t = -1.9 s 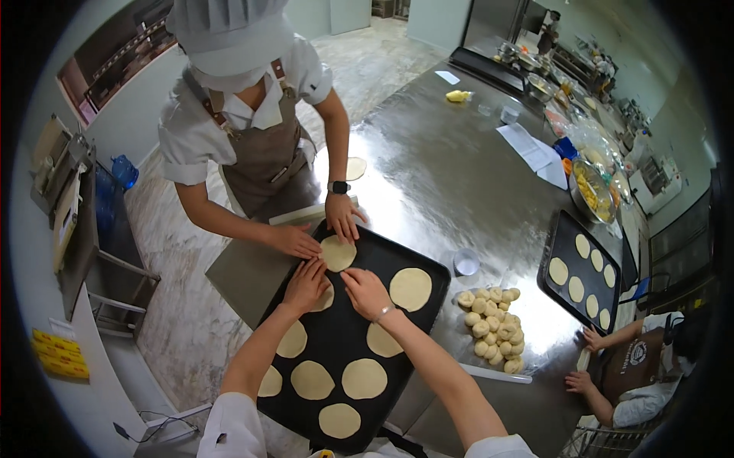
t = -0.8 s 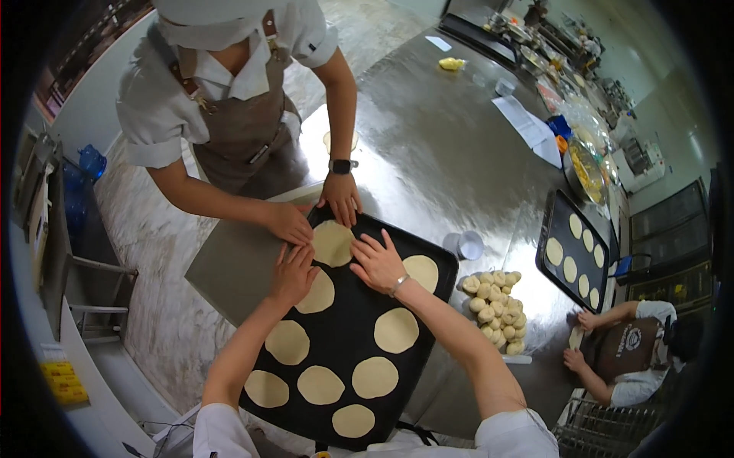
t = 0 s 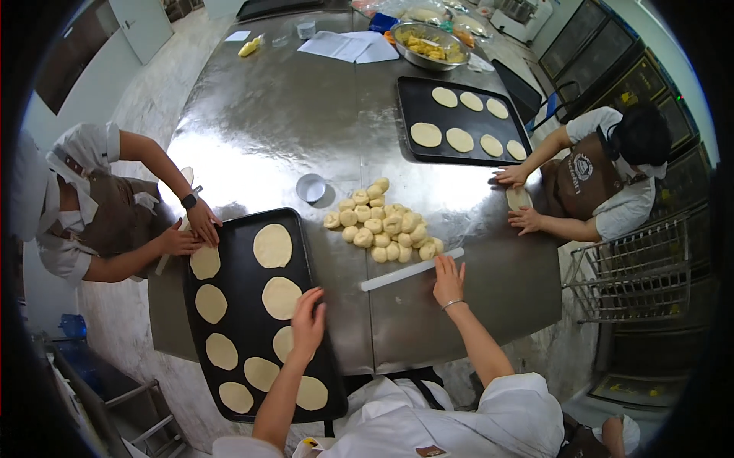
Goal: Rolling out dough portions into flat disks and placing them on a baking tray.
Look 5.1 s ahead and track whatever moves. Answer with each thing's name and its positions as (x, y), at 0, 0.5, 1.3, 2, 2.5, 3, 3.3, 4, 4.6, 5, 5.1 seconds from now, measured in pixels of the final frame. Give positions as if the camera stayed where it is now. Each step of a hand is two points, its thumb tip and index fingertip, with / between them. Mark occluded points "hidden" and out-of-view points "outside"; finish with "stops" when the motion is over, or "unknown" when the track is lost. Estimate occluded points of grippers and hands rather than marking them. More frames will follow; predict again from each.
white rolling pin: (413, 269) (438, 312) (465, 307) (458, 302) (433, 307) (445, 319) (452, 345) (507, 308) (448, 317) (439, 296) (441, 307)
dough portion: (364, 238) (351, 231) (396, 283) (430, 321) (428, 313) (428, 313) (428, 313) (448, 332) (450, 317) stops
left hand: (318, 304)/(315, 290) (359, 238)/(352, 231) (447, 320)/(439, 311) (438, 341)/(430, 323) (410, 294)/(397, 279) (421, 323)/(406, 304) (427, 361)/(419, 344) (444, 331)/(440, 328) (413, 326)/(399, 310) (402, 287)/(385, 271) (405, 300)/(388, 281)
right hand: (438, 277)/(439, 260) (454, 331)/(454, 316) (479, 322)/(478, 307) (475, 316)/(475, 304) (439, 292)/(441, 279) (446, 318)/(446, 297) (457, 343)/(455, 332) (503, 331)/(508, 320) (450, 307)/(449, 294) (438, 300)/(435, 283) (441, 307)/(440, 291)

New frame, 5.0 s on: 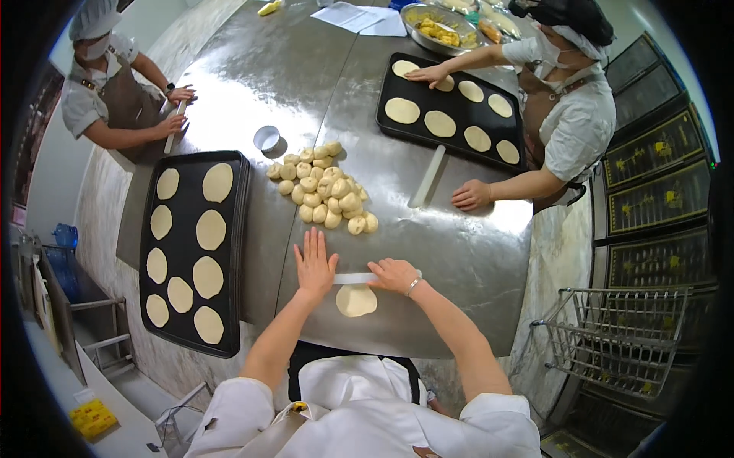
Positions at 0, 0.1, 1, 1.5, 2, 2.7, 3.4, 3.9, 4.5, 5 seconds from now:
white rolling pin: (360, 278) (358, 290) (359, 334) (358, 279) (353, 270) (359, 325) (354, 291) (359, 317) (365, 341) (352, 269)
left hand: (333, 259)/(320, 236) (332, 272)/(319, 247) (333, 352)/(326, 327) (332, 258)/(320, 237) (330, 257)/(318, 235) (338, 326)/(326, 304) (330, 273)/(321, 251) (330, 335)/(326, 316) (339, 348)/(336, 326) (320, 239)/(313, 223)
right hand: (369, 286)/(372, 268) (369, 294)/(373, 277) (376, 340)/(380, 324) (379, 254)/(389, 234) (376, 250)/(388, 228) (382, 319)/(388, 298) (380, 270)/(388, 253) (385, 324)/(392, 307) (385, 344)/(388, 326) (384, 234)/(389, 222)

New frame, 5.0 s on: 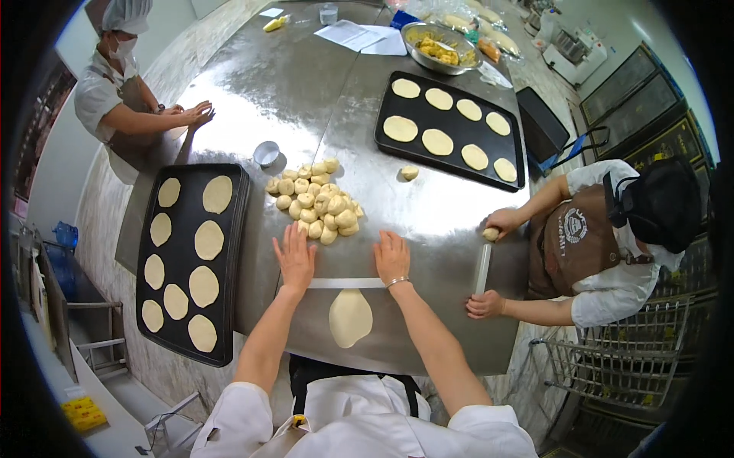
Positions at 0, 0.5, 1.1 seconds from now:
white rolling pin: (345, 283) (345, 245) (345, 245)
dough portion: (351, 317) (351, 316) (341, 335)
left hand: (314, 252)/(308, 236) (347, 299)/(342, 294) (333, 325)/(330, 321)
right hand: (378, 249)/(383, 237) (361, 296)/(364, 283) (362, 315)/(363, 310)

